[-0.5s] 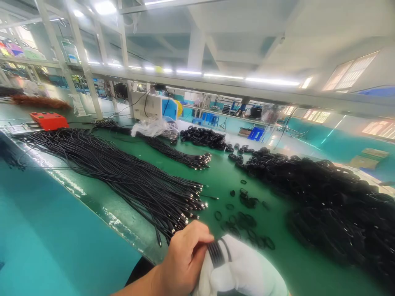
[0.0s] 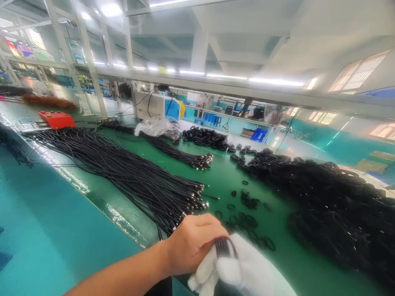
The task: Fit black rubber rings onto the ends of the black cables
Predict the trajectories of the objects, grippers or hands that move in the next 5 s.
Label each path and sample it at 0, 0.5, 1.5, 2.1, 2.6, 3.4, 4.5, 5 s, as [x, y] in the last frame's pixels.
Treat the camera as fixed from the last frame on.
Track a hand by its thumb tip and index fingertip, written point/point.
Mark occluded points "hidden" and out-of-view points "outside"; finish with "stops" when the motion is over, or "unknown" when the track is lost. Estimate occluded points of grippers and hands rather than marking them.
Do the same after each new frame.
coiled black cable: [223, 251] [219, 235] [212, 235] [210, 233] [219, 227] [243, 212] [230, 216] [220, 221]
black rubber ring: hidden hidden hidden hidden hidden hidden [206, 221] [221, 234]
left hand: [218, 240]/[233, 244] [211, 221]/[225, 226] [205, 219]/[208, 215] [206, 221]/[205, 218] [206, 213]/[209, 208] [220, 210]/[220, 213] [210, 229]/[221, 209] [218, 245]/[222, 218]

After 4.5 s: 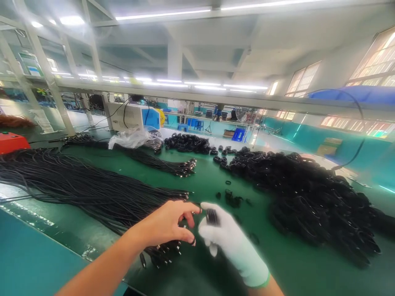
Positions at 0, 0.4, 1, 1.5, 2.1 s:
coiled black cable: [212, 222] [203, 229] [217, 230] [211, 228] [200, 221]
black rubber ring: [188, 233] [204, 243] [202, 227] hidden hidden
left hand: [192, 241]/[203, 216] [201, 256]/[205, 226] [198, 225]/[199, 232] [201, 215]/[211, 204] [197, 208]/[199, 207]
right hand: [202, 230]/[202, 206] [195, 237]/[207, 200] [214, 243]/[205, 223] [210, 241]/[194, 225] [199, 230]/[194, 208]

